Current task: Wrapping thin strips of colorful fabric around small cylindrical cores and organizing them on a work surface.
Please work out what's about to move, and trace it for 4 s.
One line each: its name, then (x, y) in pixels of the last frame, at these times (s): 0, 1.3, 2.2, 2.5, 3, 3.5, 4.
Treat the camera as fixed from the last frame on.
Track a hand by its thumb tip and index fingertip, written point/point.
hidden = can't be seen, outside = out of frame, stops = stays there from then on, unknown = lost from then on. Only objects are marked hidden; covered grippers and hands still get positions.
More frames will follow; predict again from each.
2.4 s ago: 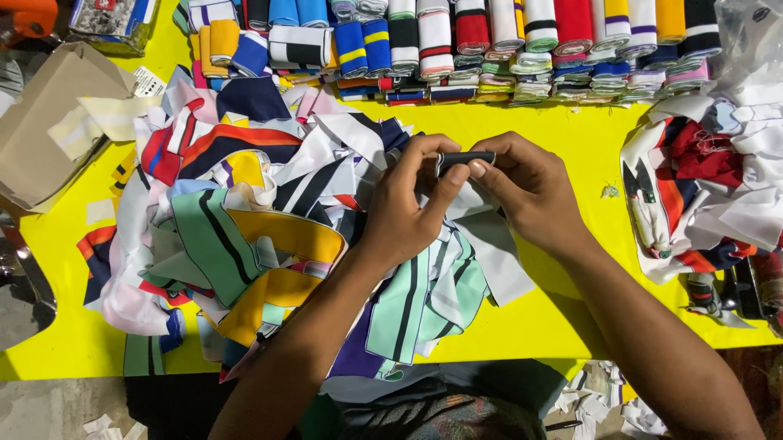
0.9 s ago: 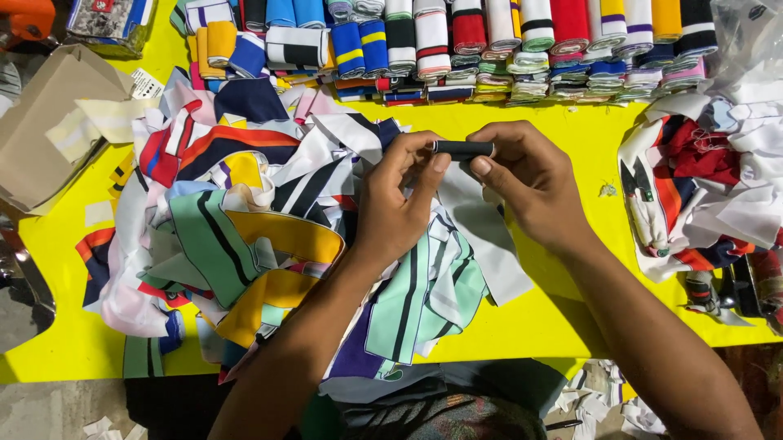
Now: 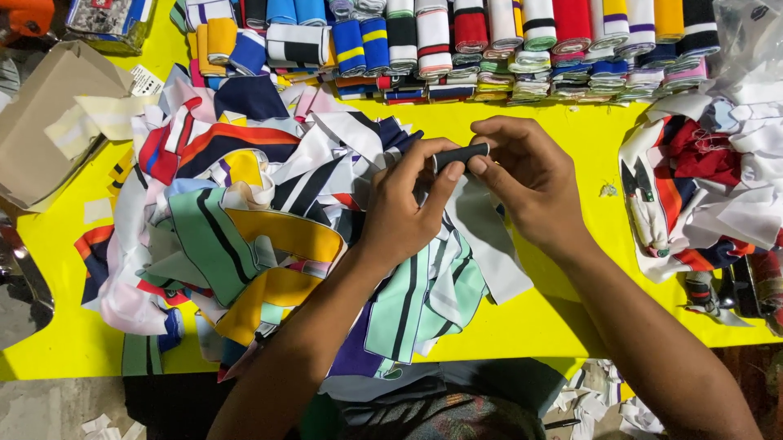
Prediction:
right hand: (477, 164)/(475, 125) (478, 163)/(476, 143) (480, 164)/(468, 152) (479, 164)/(467, 149) (479, 164)/(472, 142) (495, 165)/(477, 145) (475, 167)/(467, 150)

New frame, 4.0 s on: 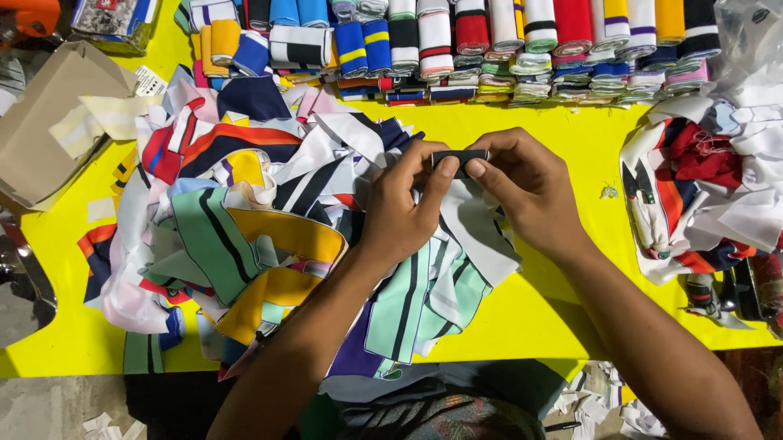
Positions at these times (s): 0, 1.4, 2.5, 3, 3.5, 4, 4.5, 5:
black fabric strip roll with pale backing: (461, 159) (462, 167) (528, 109) (465, 158) (464, 162) (463, 165) (451, 171) (458, 158)
left hand: (447, 164)/(452, 159) (445, 165)/(454, 167) (474, 226)/(463, 163) (448, 174)/(451, 153) (444, 168)/(451, 153) (442, 173)/(450, 148) (469, 193)/(457, 130) (446, 168)/(449, 153)
right hand: (475, 167)/(467, 151) (471, 173)/(464, 163) (546, 118)/(557, 107) (480, 170)/(476, 152) (475, 177)/(469, 152) (481, 177)/(473, 150) (465, 181)/(451, 155) (477, 169)/(461, 144)

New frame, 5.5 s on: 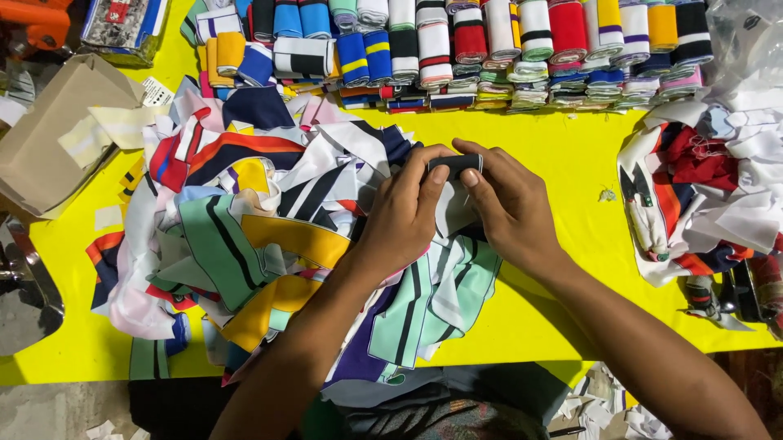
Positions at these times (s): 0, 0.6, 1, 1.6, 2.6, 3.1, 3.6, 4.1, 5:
left hand: (435, 170)/(452, 157) (448, 179)/(453, 161) (443, 183)/(452, 167) (447, 173)/(450, 161) (446, 173)/(449, 170) (450, 174)/(452, 166) (451, 181)/(453, 170) (449, 180)/(450, 159) (448, 174)/(451, 164)
right hand: (469, 174)/(457, 140) (478, 175)/(472, 151) (490, 185)/(472, 161) (474, 177)/(462, 152) (471, 178)/(465, 160) (470, 180)/(464, 159) (477, 182)/(468, 163) (480, 177)/(471, 153) (473, 178)/(465, 155)

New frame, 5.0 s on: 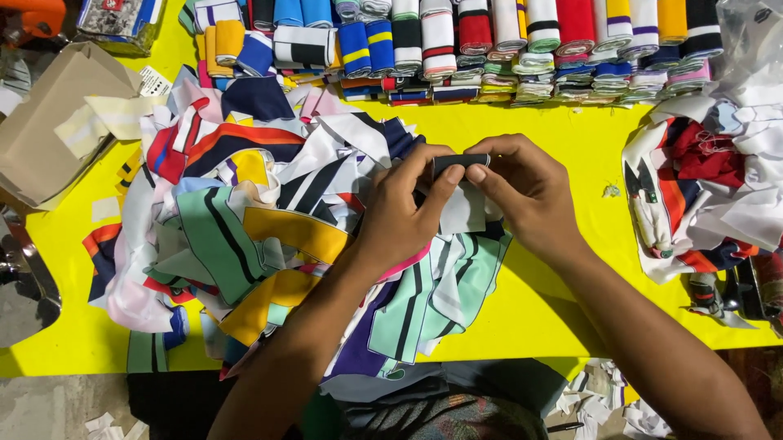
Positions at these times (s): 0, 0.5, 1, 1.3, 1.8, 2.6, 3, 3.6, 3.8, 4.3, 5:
left hand: (452, 168)/(455, 158) (454, 166)/(455, 171) (455, 169)/(457, 170) (454, 170)/(456, 168) (454, 170)/(460, 168) (455, 171)/(461, 168) (451, 166)/(459, 159) (420, 158)/(454, 149) (446, 168)/(458, 148) (456, 173)/(456, 147) (464, 180)/(451, 145)
right hand: (477, 172)/(468, 149) (477, 172)/(465, 156) (479, 173)/(469, 159) (480, 172)/(472, 156) (479, 173)/(473, 159) (481, 171)/(473, 157) (475, 175)/(470, 149) (488, 175)/(481, 151) (493, 170)/(478, 150) (483, 169)/(471, 149) (469, 180)/(456, 163)

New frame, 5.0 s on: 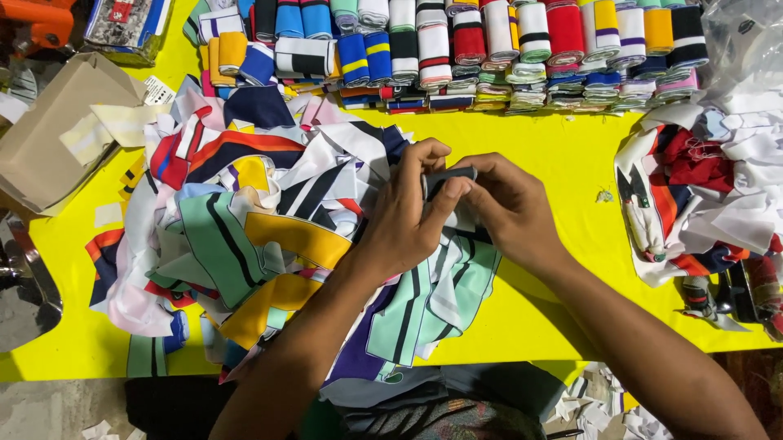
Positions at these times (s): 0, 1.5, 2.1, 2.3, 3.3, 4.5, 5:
black fabric strip roll with pale backing: (450, 180) (461, 172) (460, 166) (462, 167) (448, 173) (462, 166) (463, 167)
left hand: (458, 185)/(446, 152) (451, 177)/(452, 172) (445, 178)/(450, 158) (444, 178)/(454, 156) (452, 180)/(447, 153) (447, 176)/(451, 159) (442, 183)/(444, 149)
right hand: (465, 185)/(451, 169) (472, 180)/(462, 164) (476, 178)/(470, 151) (480, 177)/(473, 150) (472, 179)/(454, 162) (471, 180)/(464, 153) (478, 178)/(472, 150)

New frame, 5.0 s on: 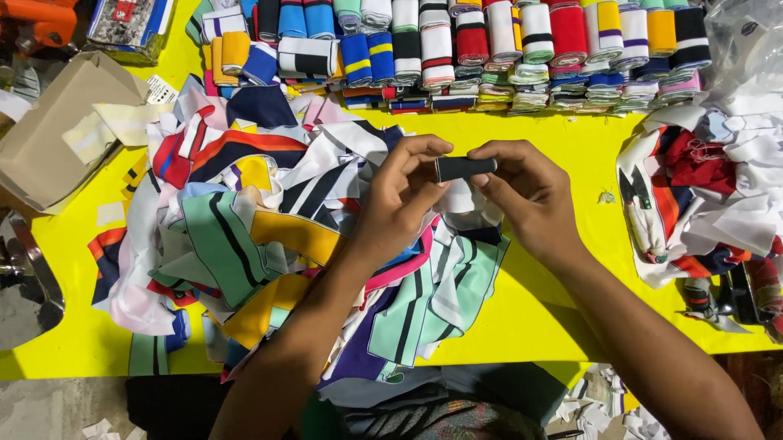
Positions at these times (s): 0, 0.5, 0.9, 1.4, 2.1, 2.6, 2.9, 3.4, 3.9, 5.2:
black fabric strip roll with pale backing: (466, 167) (459, 170) (462, 171) (465, 170) (463, 171) (462, 166) (460, 172) (457, 168) (467, 168) (479, 89)
left hand: (445, 183)/(448, 149) (444, 176)/(438, 146) (458, 185)/(462, 158) (452, 175)/(455, 165) (454, 180)/(453, 164) (451, 175)/(451, 157) (444, 168)/(443, 141) (451, 173)/(448, 146) (463, 187)/(454, 164) (454, 173)/(448, 140)
right hand: (480, 178)/(475, 150) (488, 180)/(473, 139) (469, 180)/(461, 157) (474, 178)/(465, 165) (478, 178)/(470, 160) (474, 180)/(467, 155) (474, 187)/(463, 156) (476, 174)/(475, 132) (483, 173)/(488, 133) (487, 76)/(497, 66)

